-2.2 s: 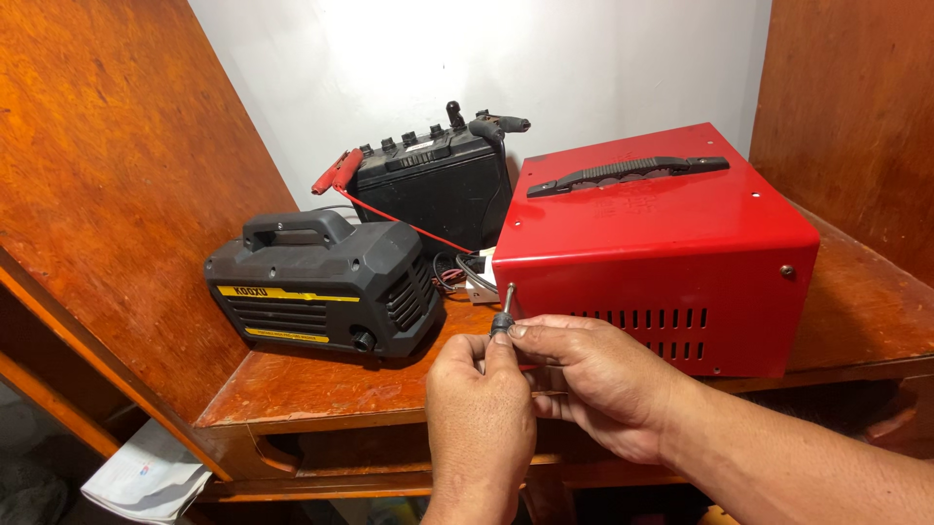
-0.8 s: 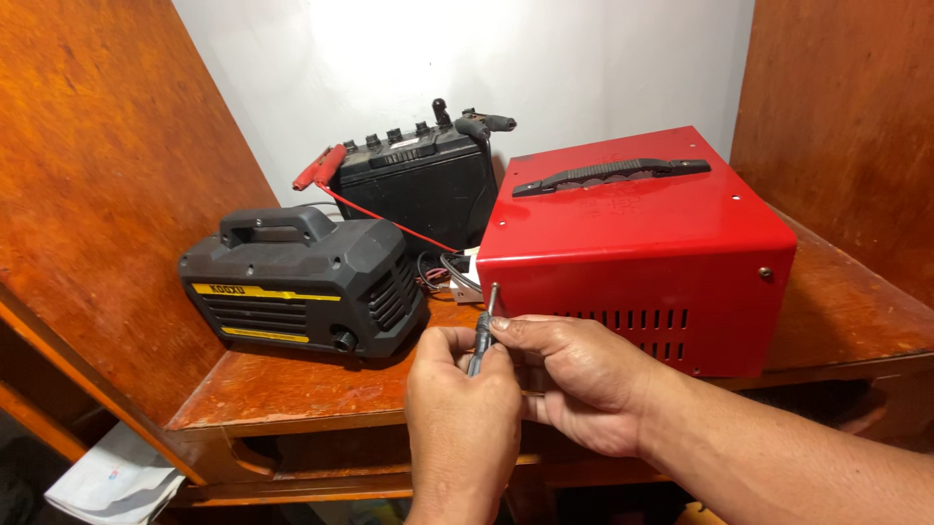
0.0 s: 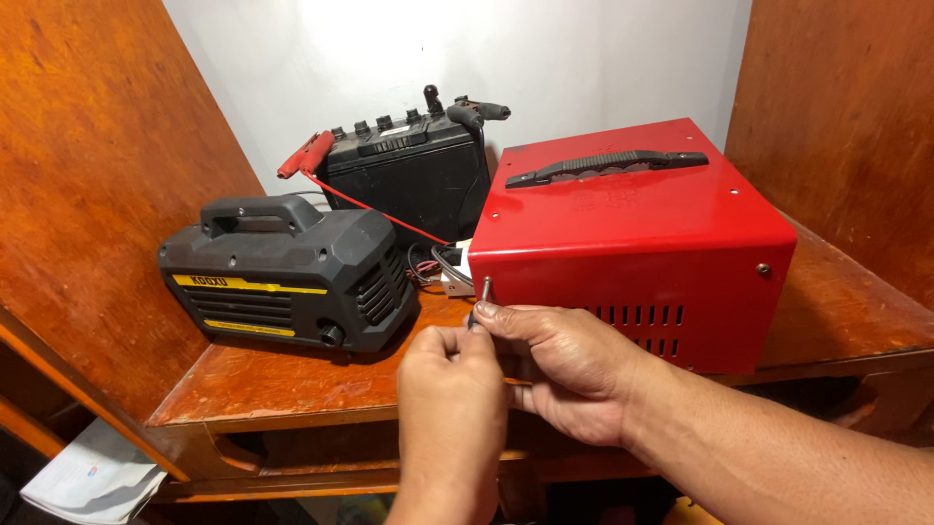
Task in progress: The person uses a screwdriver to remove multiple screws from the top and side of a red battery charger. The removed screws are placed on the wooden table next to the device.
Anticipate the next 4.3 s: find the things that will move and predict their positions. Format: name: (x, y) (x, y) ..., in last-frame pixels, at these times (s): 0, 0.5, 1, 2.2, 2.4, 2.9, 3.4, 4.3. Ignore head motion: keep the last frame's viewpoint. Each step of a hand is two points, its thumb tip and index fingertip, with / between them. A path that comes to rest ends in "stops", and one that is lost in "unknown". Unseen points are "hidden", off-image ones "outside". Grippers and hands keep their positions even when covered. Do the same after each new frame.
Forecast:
left hand: (476, 324)/(492, 350) (467, 308)/(480, 341) (481, 313)/(491, 346) (472, 308)/(491, 353) (495, 315)/(487, 330) (476, 316)/(487, 347) (469, 310)/(488, 347) (490, 324)/(482, 332)
right hand: (491, 310)/(474, 327) (494, 300)/(479, 331) (490, 299)/(475, 320) (486, 303)/(479, 328) (489, 307)/(477, 321) (490, 299)/(479, 326) (485, 295)/(470, 306) (486, 296)/(472, 308)

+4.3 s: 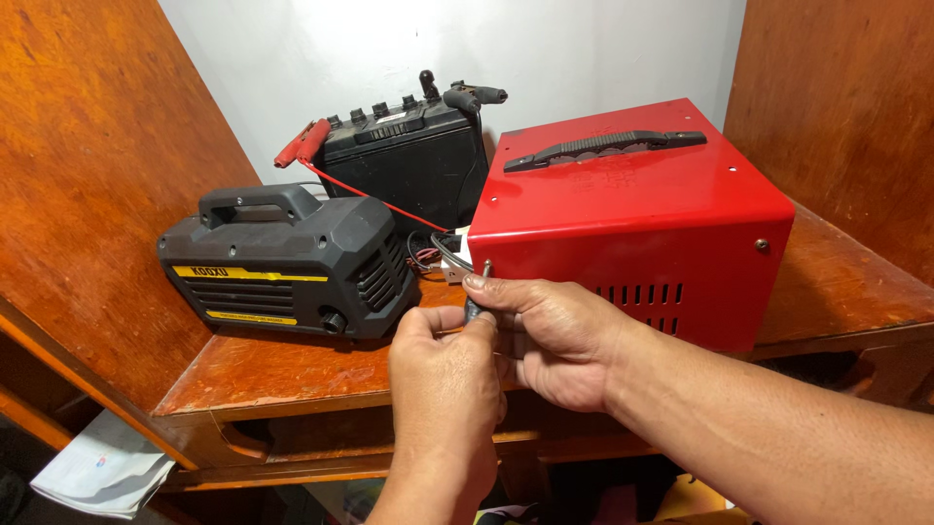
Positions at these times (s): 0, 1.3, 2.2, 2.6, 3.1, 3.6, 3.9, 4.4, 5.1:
left hand: (484, 312)/(476, 320) (468, 306)/(476, 333) (476, 293)/(480, 324) (454, 298)/(471, 322) (467, 291)/(480, 315) (483, 297)/(486, 326) (487, 309)/(472, 330) (452, 300)/(481, 329) (458, 313)/(463, 319)
right hand: (480, 285)/(466, 297) (492, 263)/(483, 275) (489, 281)/(475, 281) (483, 276)/(473, 288) (482, 283)/(469, 301) (477, 284)/(463, 294) (474, 289)/(465, 300) (483, 286)/(466, 292) (494, 264)/(482, 276)

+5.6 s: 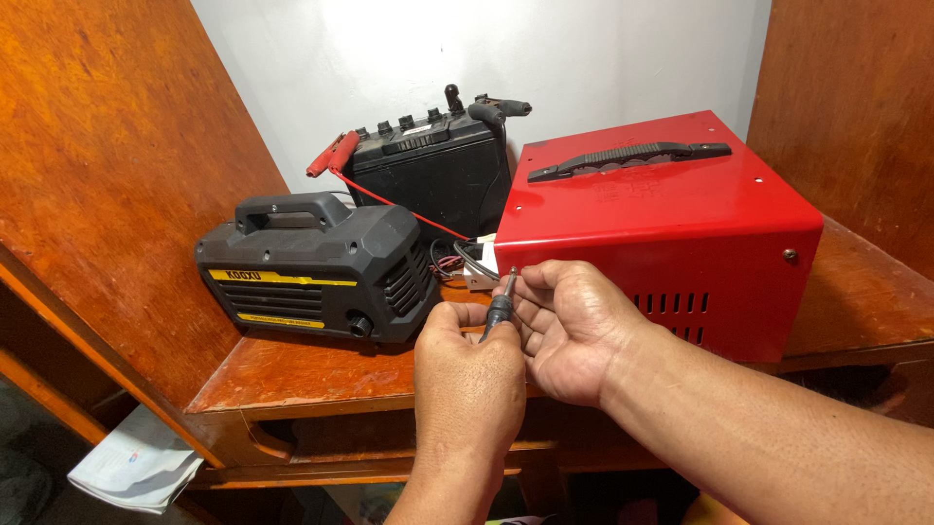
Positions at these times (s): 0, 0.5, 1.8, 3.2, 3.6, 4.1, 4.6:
black-handled screwdriver: (499, 312) (504, 311) (500, 319) (503, 320) (461, 332) (444, 313) (461, 317)
small silver screw: (514, 270) (514, 268) (511, 269) (515, 271) (510, 289) (503, 311) (496, 334)
left hand: (509, 313)/(500, 320) (490, 305)/(507, 327) (509, 307)/(518, 344) (484, 319)/(507, 352) (442, 337)/(465, 359) (474, 314)/(478, 342) (486, 321)/(495, 344)
right hand: (525, 271)/(510, 277) (511, 285)/(494, 298) (501, 293)/(493, 304) (519, 272)/(493, 287) (517, 265)/(507, 272) (500, 316)/(490, 331) (499, 336)/(495, 341)

